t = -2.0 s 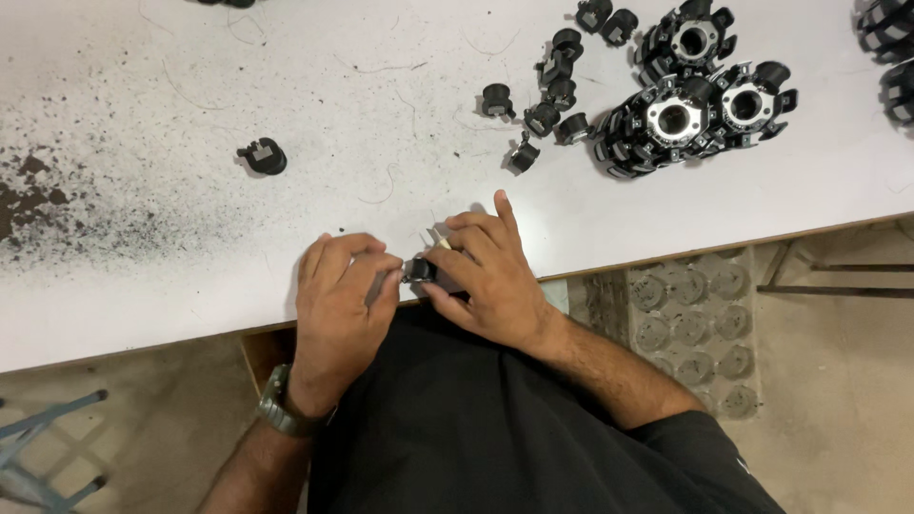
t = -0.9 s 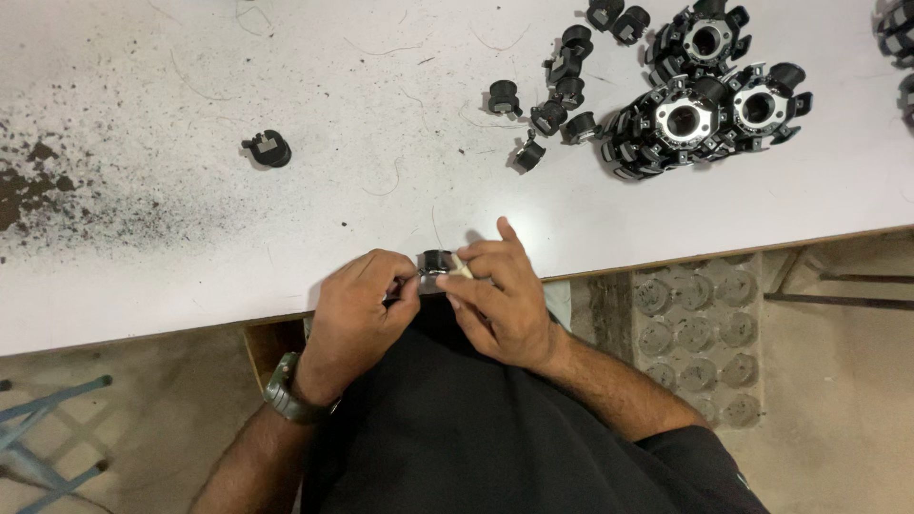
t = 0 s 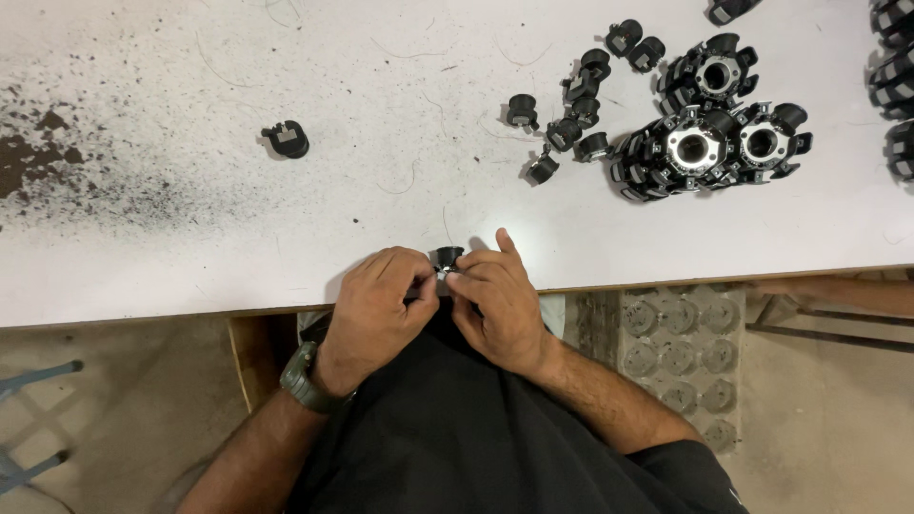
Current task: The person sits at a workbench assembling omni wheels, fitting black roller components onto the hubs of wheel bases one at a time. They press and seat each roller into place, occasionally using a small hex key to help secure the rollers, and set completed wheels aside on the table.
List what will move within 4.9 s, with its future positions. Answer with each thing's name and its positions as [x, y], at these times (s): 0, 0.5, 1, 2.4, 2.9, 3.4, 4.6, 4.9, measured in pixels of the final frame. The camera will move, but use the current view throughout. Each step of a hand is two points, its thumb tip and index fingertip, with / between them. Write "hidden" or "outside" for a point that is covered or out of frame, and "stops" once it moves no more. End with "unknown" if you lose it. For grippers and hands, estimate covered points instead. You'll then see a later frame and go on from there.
small blade tool with taped handle: [466, 254] [481, 225] [453, 230] hidden [455, 292] hidden [447, 238] [442, 242]
small black roller component: [447, 258] [517, 166] stops
small black roller component: [287, 138] [285, 137] [427, 259] [436, 259] [436, 259] [436, 260] [429, 269] [425, 272]
left hand: [430, 281]/[422, 275] [319, 143]/[278, 144] [430, 281]/[406, 227] [417, 279]/[418, 270] [417, 277]/[417, 266] [418, 278]/[422, 269] [403, 281]/[400, 276] [395, 281]/[394, 276]
right hand: [455, 286]/[453, 279] [486, 249]/[471, 238] [437, 281]/[442, 243] [443, 293]/[446, 280] [444, 293]/[445, 280] [445, 288]/[445, 287] [424, 289]/[436, 253] [421, 293]/[433, 257]

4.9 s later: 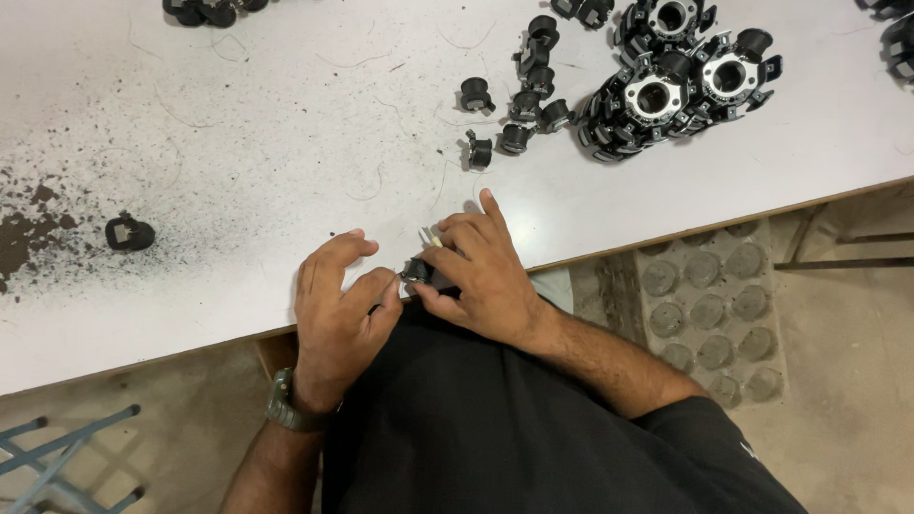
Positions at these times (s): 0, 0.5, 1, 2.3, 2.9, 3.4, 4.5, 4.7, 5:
small blade tool with taped handle: [431, 238] [429, 242] [424, 245] [492, 241] [566, 190] [496, 190] [451, 208] [431, 221] [443, 223]
small black roller component: [416, 271] [415, 276] [417, 277] [455, 230] [480, 143] [503, 65] stops
small black roller component: [130, 233] [130, 233] [130, 233] [130, 233] [130, 233] [130, 233] [412, 248] [401, 245] [416, 247]
left hand: [391, 284]/[388, 280] [391, 282]/[388, 278] [404, 289]/[399, 282] [445, 264]/[426, 236] [583, 78]/outside [395, 372]/[401, 306] [431, 260]/[395, 224] [412, 278]/[416, 228] [399, 265]/[398, 254]
right hand: [420, 292]/[424, 255] [420, 295]/[422, 259] [417, 298]/[418, 259] [487, 246]/[490, 229] [560, 207]/[582, 182] [495, 200]/[499, 191] [439, 273]/[438, 224] [418, 273]/[424, 234] [426, 272]/[434, 238]

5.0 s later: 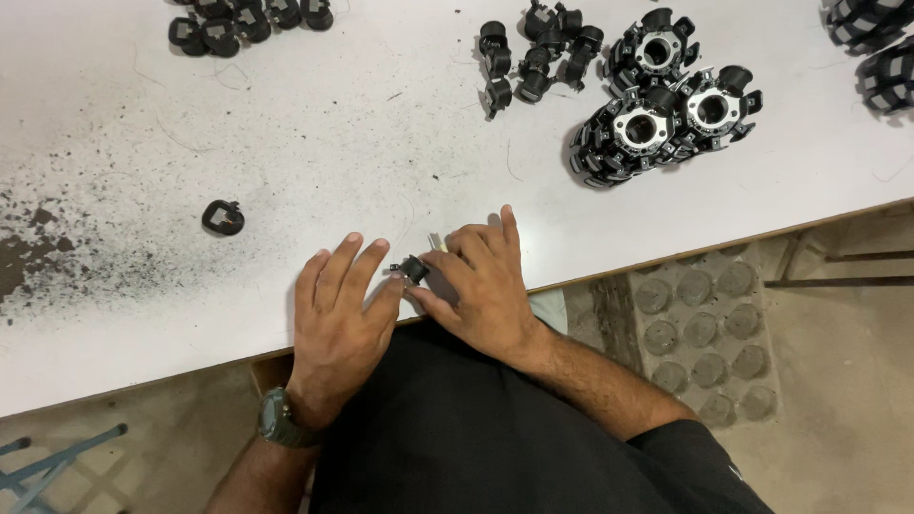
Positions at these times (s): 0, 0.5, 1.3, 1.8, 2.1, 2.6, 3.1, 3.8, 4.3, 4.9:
small blade tool with taped handle: [438, 244] hidden hidden hidden hidden [427, 238] [424, 250] [451, 308] [461, 273] [474, 231]
small black roller component: [411, 270] [414, 269] [410, 273] [410, 274] [408, 271] [410, 268] [409, 281] [426, 275] [430, 274] [523, 109]
left hand: [394, 286]/[393, 276] [400, 290]/[398, 286] [401, 289]/[401, 283] [402, 291]/[401, 282] [396, 289]/[394, 281] [392, 271]/[389, 260] [396, 290]/[395, 281] [412, 288]/[402, 291] [421, 289]/[412, 289] [261, 238]/[271, 211]
right hand: [421, 293]/[429, 259] [433, 302]/[431, 290] [429, 308]/[427, 305] [430, 302]/[424, 299] [425, 297]/[419, 294] [414, 290]/[417, 256] [417, 300]/[417, 265] [441, 310]/[440, 296] [442, 301]/[438, 294] [480, 255]/[463, 249]

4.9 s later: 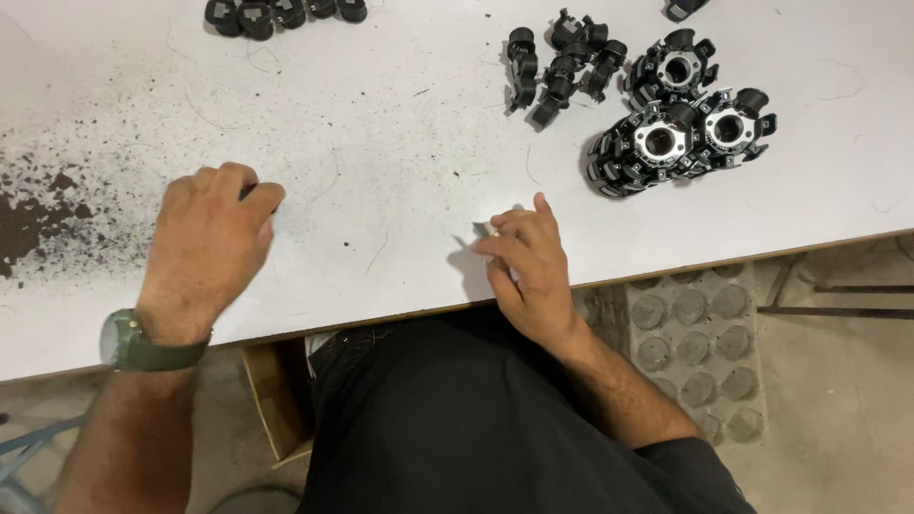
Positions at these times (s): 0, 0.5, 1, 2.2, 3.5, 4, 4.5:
small blade tool with taped handle: [486, 231] [450, 240] [463, 245] [450, 300] [443, 244] [437, 251] [454, 313]
small black roller component: [249, 191] [424, 266] [425, 269] [425, 268] [426, 274] [426, 282] [434, 278]
left hand: [273, 223]/[285, 196] [413, 287]/[389, 235] [407, 286]/[403, 276] [409, 286]/[410, 280] [405, 280]/[404, 277] [406, 286]/[406, 279] [418, 289]/[412, 287]
right hand: [490, 255]/[474, 247] [429, 289]/[439, 258] [441, 287]/[449, 268] [440, 302]/[440, 291] [427, 295]/[433, 259] [426, 303]/[429, 270] [445, 311]/[442, 298]

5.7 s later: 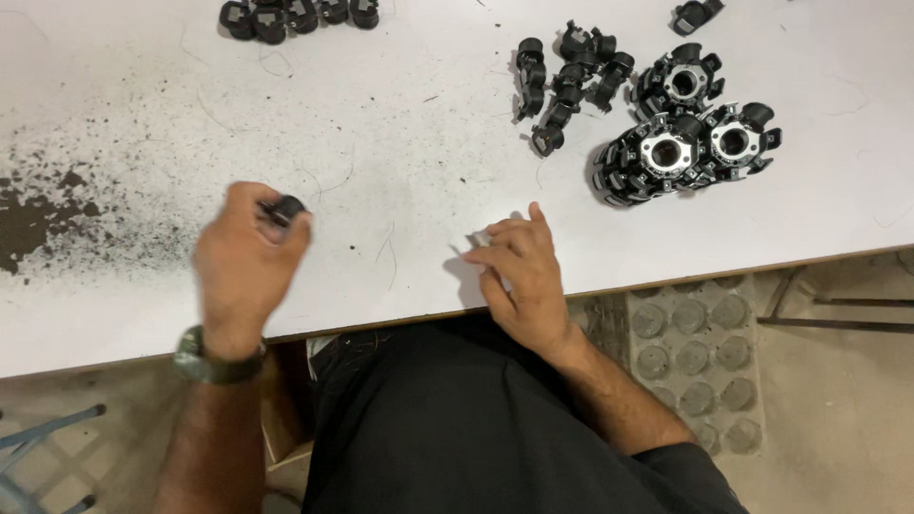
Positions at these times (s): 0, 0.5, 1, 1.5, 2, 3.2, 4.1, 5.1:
small blade tool with taped handle: [480, 241] [458, 251] [464, 274] [457, 309] [459, 315] [455, 253] [463, 319] [510, 225]
small black roller component: [283, 211] [430, 274] [433, 276] [434, 275] [432, 277] [431, 277] [442, 283] [546, 143]
black spoked wheel hub with metal center: hidden hidden hidden hidden hidden hidden [93, 236] [155, 214]
left hand: [307, 217]/[278, 201] [430, 303]/[398, 246] [417, 293]/[414, 288] [418, 295]/[417, 296] [417, 295]/[416, 289] [411, 287]/[408, 275] [426, 293]/[418, 292] [210, 233]/[105, 166]
right hand: [485, 267]/[469, 256] [435, 298]/[447, 265] [451, 300]/[445, 286] [447, 311]/[447, 296] [447, 310]/[450, 300] [435, 297]/[443, 271] [450, 317]/[450, 302] [512, 237]/[523, 218]

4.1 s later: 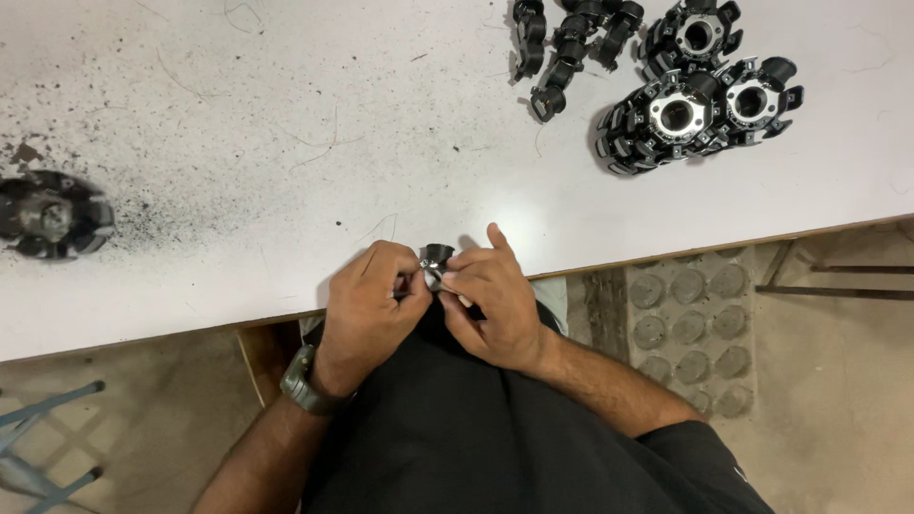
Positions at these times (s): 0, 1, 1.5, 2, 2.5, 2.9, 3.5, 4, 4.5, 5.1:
small blade tool with taped handle: [458, 296] [507, 196] [486, 217] [448, 241] [445, 258] stops
small black roller component: [436, 258] [546, 107] stops
black spoked wheel hub with metal center: [54, 216] [126, 190] [405, 238] [412, 242] [403, 250] stops
left hand: [420, 269]/[411, 269] [189, 209]/[65, 137] [373, 268]/[403, 182] [417, 244]/[410, 218] [405, 246]/[405, 234] [407, 246]/[405, 235] [414, 244]/[407, 235] [409, 250]/[404, 234] [405, 245]/[402, 232] [413, 244]/[407, 232]
right hand: [445, 293]/[445, 278] [509, 210]/[520, 189] [489, 230]/[494, 211] [443, 249]/[452, 228] [433, 259]/[439, 240] stops

